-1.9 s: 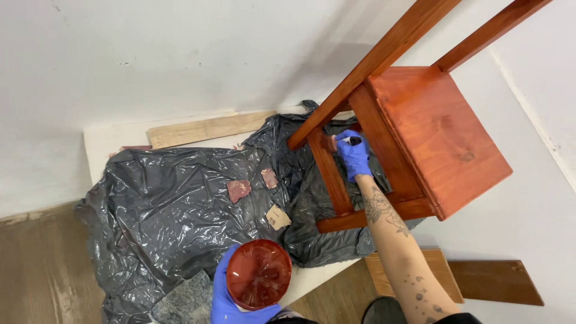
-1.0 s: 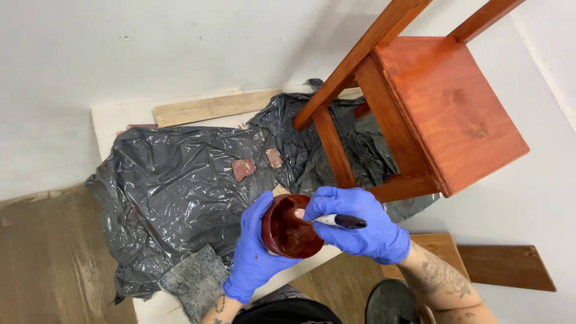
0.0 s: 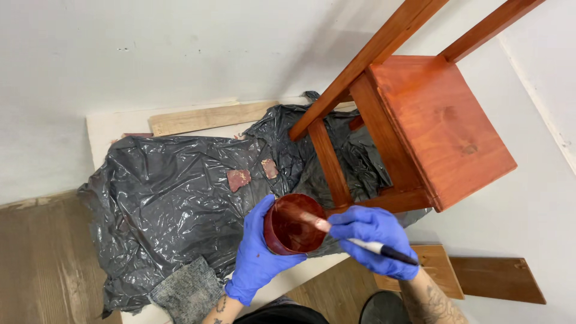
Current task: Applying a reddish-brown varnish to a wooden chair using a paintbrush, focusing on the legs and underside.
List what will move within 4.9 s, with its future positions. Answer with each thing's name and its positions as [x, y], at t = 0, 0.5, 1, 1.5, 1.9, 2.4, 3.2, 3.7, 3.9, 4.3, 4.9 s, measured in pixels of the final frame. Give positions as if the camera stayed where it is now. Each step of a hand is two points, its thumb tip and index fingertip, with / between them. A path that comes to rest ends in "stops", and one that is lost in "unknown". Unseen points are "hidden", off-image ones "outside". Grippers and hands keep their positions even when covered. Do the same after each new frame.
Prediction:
cup of reddish-brown varnish: [294, 225] [277, 212] [260, 230] [264, 233] [265, 233] [268, 234] [257, 247] [260, 248] [262, 247] [266, 250] [251, 253]
paintbrush with white and black handle: [342, 233] [381, 191] [342, 128] [337, 124] [339, 123] [354, 166] [349, 156] [328, 157] [327, 182] [354, 191] [337, 263]
left hand: [305, 257]/[270, 199] [290, 244]/[256, 193] [274, 259]/[234, 211] [277, 262]/[238, 215] [279, 263]/[239, 216] [281, 263]/[242, 214] [272, 277]/[231, 227] [274, 279]/[236, 227] [275, 278]/[238, 227] [277, 284]/[245, 227] [262, 285]/[235, 230]
right hand: [346, 234]/[338, 228] [374, 197]/[373, 196] [338, 124]/[340, 128] [334, 122]/[335, 123] [343, 114]/[344, 125] [353, 154]/[355, 163] [350, 155]/[352, 159] [331, 155]/[332, 157] [324, 185]/[325, 188] [349, 198]/[349, 200] [338, 280]/[329, 262]

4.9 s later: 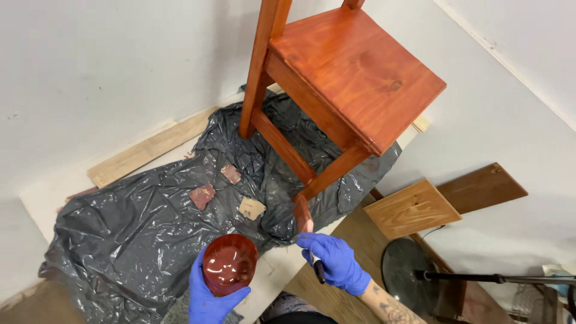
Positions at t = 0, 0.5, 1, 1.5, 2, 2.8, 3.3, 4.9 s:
cup of reddish-brown varnish: [229, 265] [275, 254] [325, 248] [340, 250] [323, 239] [307, 225] [290, 235] hidden
paintbrush with white and black handle: [309, 241] [357, 240] [361, 242] [382, 236] [374, 246] [401, 242] [390, 207] [398, 193]
left hand: [249, 289]/[207, 249] [294, 278]/[250, 238] [343, 275]/[300, 228] [358, 274]/[313, 231] [342, 264]/[301, 221] [326, 251]/[285, 212] [310, 259]/[266, 222] unknown
right hand: [316, 257]/[300, 244] [350, 247]/[352, 240] [356, 242]/[354, 239] [371, 234]/[375, 236] [385, 239]/[370, 240] [399, 247]/[394, 237] [388, 226]/[386, 209] [398, 213]/[393, 194]

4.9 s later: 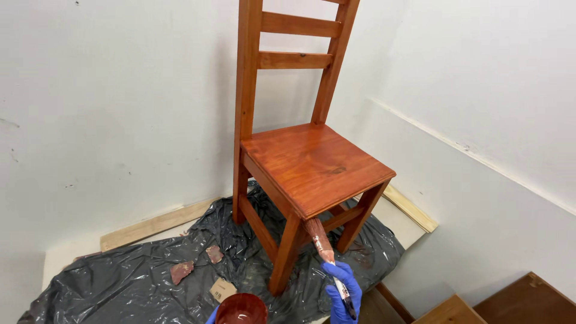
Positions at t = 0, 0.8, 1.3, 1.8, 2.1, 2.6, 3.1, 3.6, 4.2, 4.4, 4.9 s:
paintbrush with white and black handle: [330, 264] [330, 263] [306, 288] [302, 308] [301, 305] [298, 294] [324, 275] [299, 301] [328, 259] [337, 264] [332, 261]
right hand: [329, 285]/[328, 266] [334, 268]/[333, 254] [308, 288]/[309, 280] [299, 308]/[299, 302] [301, 303]/[301, 299] [297, 290]/[298, 288] [325, 277]/[327, 274] [301, 300]/[302, 297] [330, 262]/[330, 256] [339, 269]/[340, 261] [334, 268]/[337, 261]

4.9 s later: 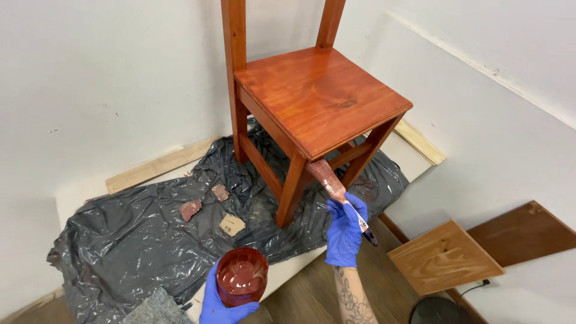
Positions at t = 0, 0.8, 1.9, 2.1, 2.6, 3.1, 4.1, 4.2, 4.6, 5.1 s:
cup of reddish-brown varnish: [241, 277] [188, 280] [167, 274] [174, 276] [189, 270] [191, 275] [172, 286] [174, 287] [183, 289] [196, 274]
paintbrush with white and black handle: [343, 200] [278, 270] [258, 235] [259, 229] [277, 206] [253, 211] [269, 224] [268, 227] [251, 233] [254, 235]
left hand: [258, 304]/[225, 259] [200, 308]/[177, 265] [180, 302]/[158, 260] [186, 303]/[164, 263] [198, 296]/[178, 257] [198, 301]/[181, 259] [181, 312]/[165, 270] [181, 312]/[165, 271] [193, 316]/[174, 272] [203, 297]/[185, 259]
right hand: [345, 207]/[347, 200] [277, 278]/[268, 266] [251, 250]/[251, 244] [253, 241]/[253, 236] [264, 219]/[269, 216] [242, 223]/[243, 226] [259, 234]/[258, 234] [258, 235]/[257, 236] [247, 250]/[241, 244] [246, 248]/[246, 241]

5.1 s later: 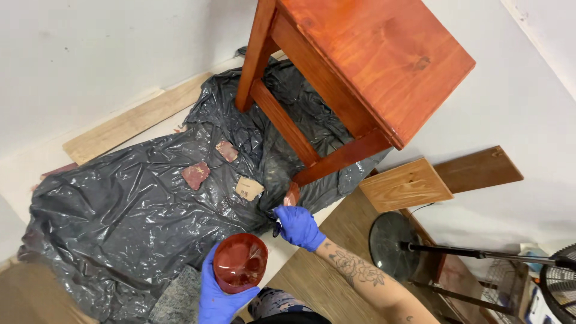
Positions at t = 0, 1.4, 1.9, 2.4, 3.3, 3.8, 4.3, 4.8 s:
cup of reddish-brown varnish: [240, 263] [234, 238] [234, 251] [235, 266] [262, 274] [324, 272] [364, 258] [398, 247]
paintbrush with white and black handle: [286, 208] [306, 142] [306, 127] [293, 107] [425, 224] [439, 253] [477, 277] [468, 260]
left hand: [259, 287]/[221, 247] [250, 258]/[209, 228] [252, 272]/[210, 239] [253, 288]/[210, 252] [275, 305]/[241, 253] [319, 289]/[295, 253] unknown
right hand: [278, 222]/[279, 216] [302, 138]/[314, 133] [299, 121]/[305, 107] [301, 111]/[307, 104] [420, 219]/[417, 216] [436, 271]/[436, 262] [481, 291]/[477, 274] [482, 272]/[474, 260]

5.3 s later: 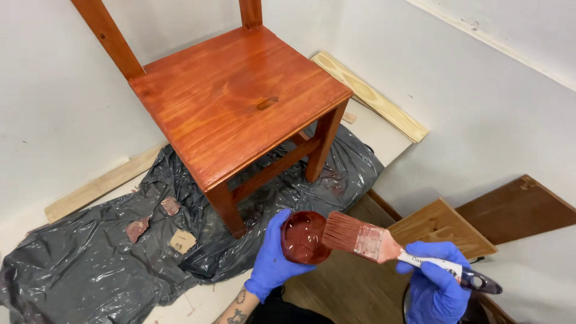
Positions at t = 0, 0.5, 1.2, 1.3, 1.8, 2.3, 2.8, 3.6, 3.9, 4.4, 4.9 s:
cup of reddish-brown varnish: [306, 238] [340, 193] [352, 180] [352, 180] [342, 177] [327, 189] [315, 204] stops
paintbrush with white and black handle: [402, 255] [363, 181] [397, 161] [394, 166] [387, 179] [369, 144] [348, 175] [372, 138] [383, 139] [351, 151] [353, 144]
left hand: [316, 266]/[288, 211] [354, 204]/[336, 174] [373, 195]/[329, 174] [371, 193]/[328, 173] [361, 190]/[317, 171] [348, 204]/[304, 185] [337, 217]/[293, 200] [334, 219]/[289, 201] stops
right hand: [431, 267]/[422, 248] [367, 185]/[359, 185] [426, 149]/[404, 156] [424, 155]/[402, 156] [405, 188]/[397, 183] [383, 163]/[378, 147] [360, 190]/[356, 176] [382, 148]/[376, 133] [396, 155]/[390, 136] [360, 170]/[360, 151] [359, 164]/[361, 146]

